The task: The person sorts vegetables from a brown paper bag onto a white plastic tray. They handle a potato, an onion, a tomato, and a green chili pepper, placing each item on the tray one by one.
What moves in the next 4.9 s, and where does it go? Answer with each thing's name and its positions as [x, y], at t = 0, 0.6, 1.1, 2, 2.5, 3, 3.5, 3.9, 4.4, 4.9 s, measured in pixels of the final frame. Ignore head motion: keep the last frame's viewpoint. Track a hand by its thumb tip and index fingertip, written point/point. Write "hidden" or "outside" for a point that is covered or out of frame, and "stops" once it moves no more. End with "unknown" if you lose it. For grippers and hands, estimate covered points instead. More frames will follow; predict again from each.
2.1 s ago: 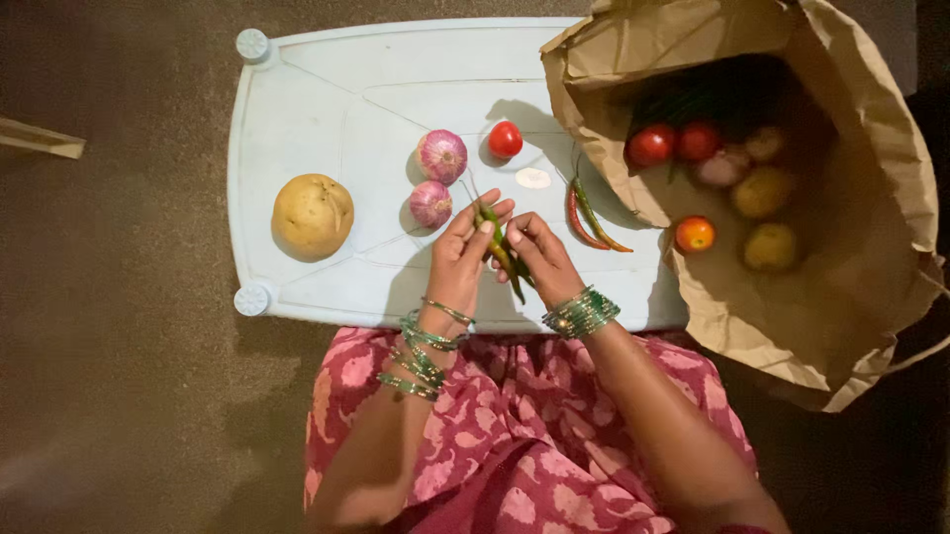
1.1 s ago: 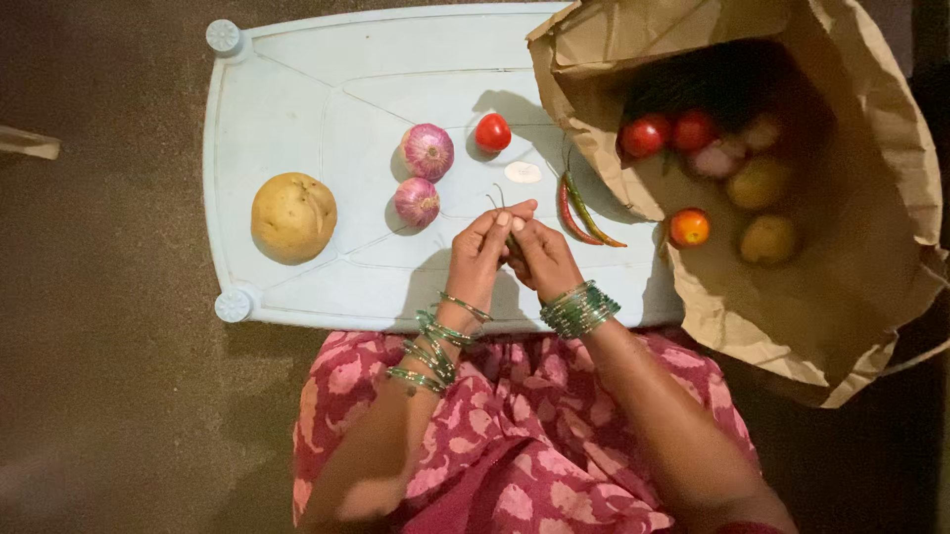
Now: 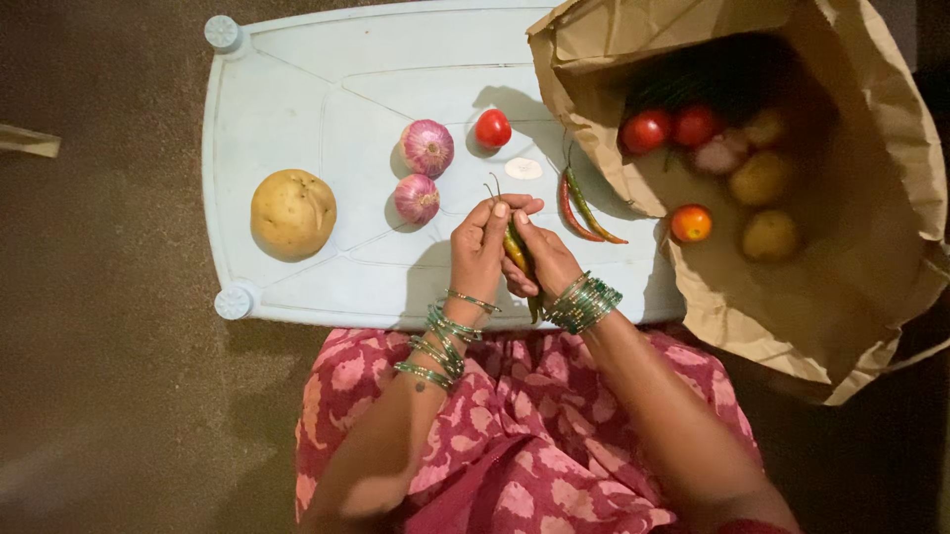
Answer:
bunch of green chili peppers: [518, 254] [513, 250] [510, 245] [501, 230] [492, 211] [471, 196] [527, 226] [528, 236] [548, 237] [555, 226]
left hand: [499, 204]/[525, 204] [497, 204]/[518, 197] [491, 199]/[514, 191] [483, 193]/[510, 183] [489, 197]/[509, 196] [467, 185]/[491, 186] [521, 213]/[533, 214] [526, 215]/[546, 217] [550, 233]/[556, 217] [552, 233]/[552, 247]
right hand: [520, 212]/[507, 254] [514, 222]/[503, 244] [509, 224]/[503, 252] [505, 228]/[499, 256] [509, 229]/[506, 260] [491, 256]/[499, 284] [564, 193]/[535, 181] [534, 207]/[511, 200] [554, 189]/[533, 215] [562, 183]/[543, 204]

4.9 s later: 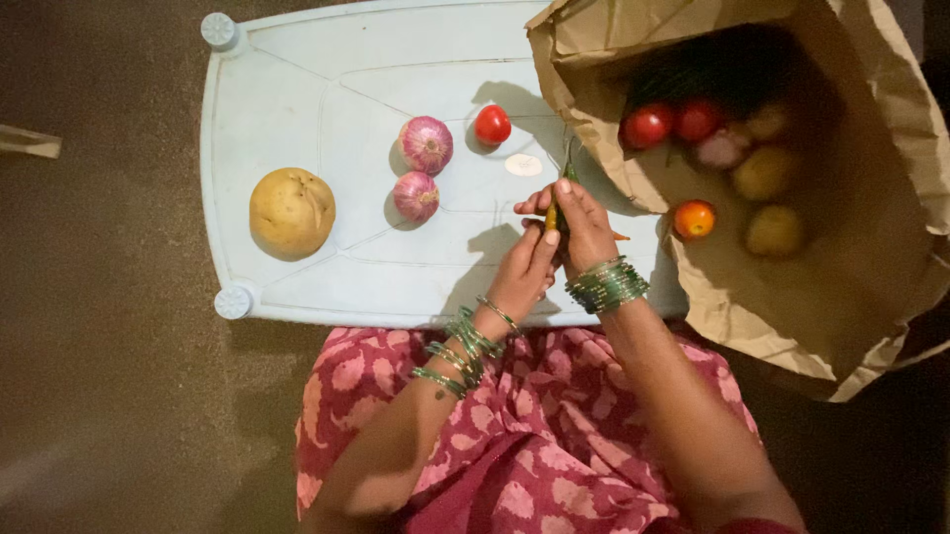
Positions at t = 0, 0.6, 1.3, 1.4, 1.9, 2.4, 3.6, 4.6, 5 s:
bunch of green chili peppers: [555, 227] [553, 221] [547, 194] [544, 191] [593, 165] [498, 218] [517, 253] [508, 243] [508, 234]
left hand: [552, 233]/[552, 248] [555, 237]/[554, 244] [543, 230]/[544, 227] [538, 227]/[541, 221] [532, 223]/[543, 229] [481, 190]/[501, 181] [490, 200]/[522, 197] [473, 189]/[506, 185] [476, 190]/[504, 184]
right hand: [561, 183]/[542, 205] [565, 181]/[546, 201] [549, 195]/[530, 213] [542, 196]/[525, 216] [597, 170]/[580, 191] [500, 233]/[502, 253] [512, 223]/[500, 244] [505, 241]/[501, 264] [504, 239]/[503, 263]

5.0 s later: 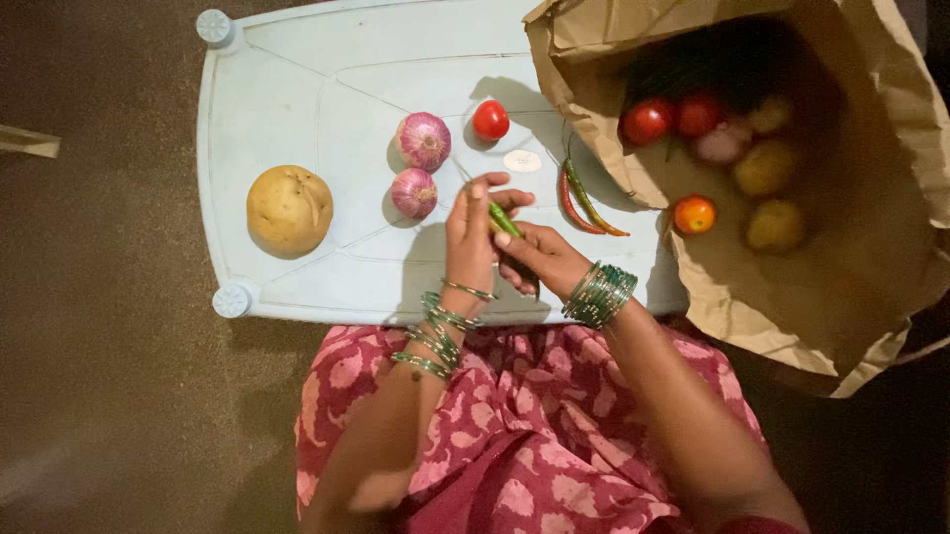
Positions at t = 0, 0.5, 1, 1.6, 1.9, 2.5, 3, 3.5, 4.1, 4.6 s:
bunch of green chili peppers: [508, 230] [494, 217] [480, 199] [482, 193] [547, 217] [553, 216] [537, 231] [563, 222] [581, 205] [628, 188]
left hand: [476, 185]/[504, 179] [467, 181]/[496, 179] [470, 182]/[494, 179] [477, 188]/[501, 192] [544, 218]/[555, 242] [557, 227]/[557, 238] [544, 218]/[553, 224] [558, 230]/[568, 246] [569, 241]/[577, 257] [562, 231]/[576, 227]
right hand: [504, 235]/[503, 259] [501, 240]/[503, 264] [498, 245]/[505, 274] [520, 241]/[518, 262] [556, 191]/[530, 183] [563, 180]/[547, 190] [551, 190]/[535, 200] [579, 166]/[561, 192] [598, 161]/[579, 181] [612, 166]/[607, 166]

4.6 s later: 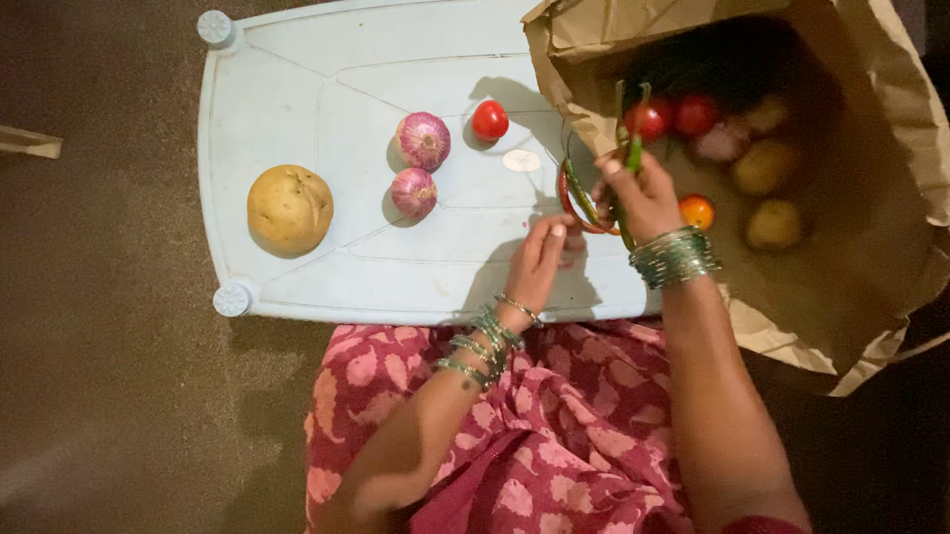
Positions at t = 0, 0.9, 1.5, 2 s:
bunch of green chili peppers: [625, 185] [571, 189] [565, 195] [568, 201]
left hand: [560, 229]/[573, 225] [554, 211]/[562, 190] [553, 210]/[562, 194] [566, 216]/[563, 190]
right hand: [609, 164]/[604, 164] [575, 205]/[578, 171] [583, 210]/[580, 184] [679, 218]/[695, 194]

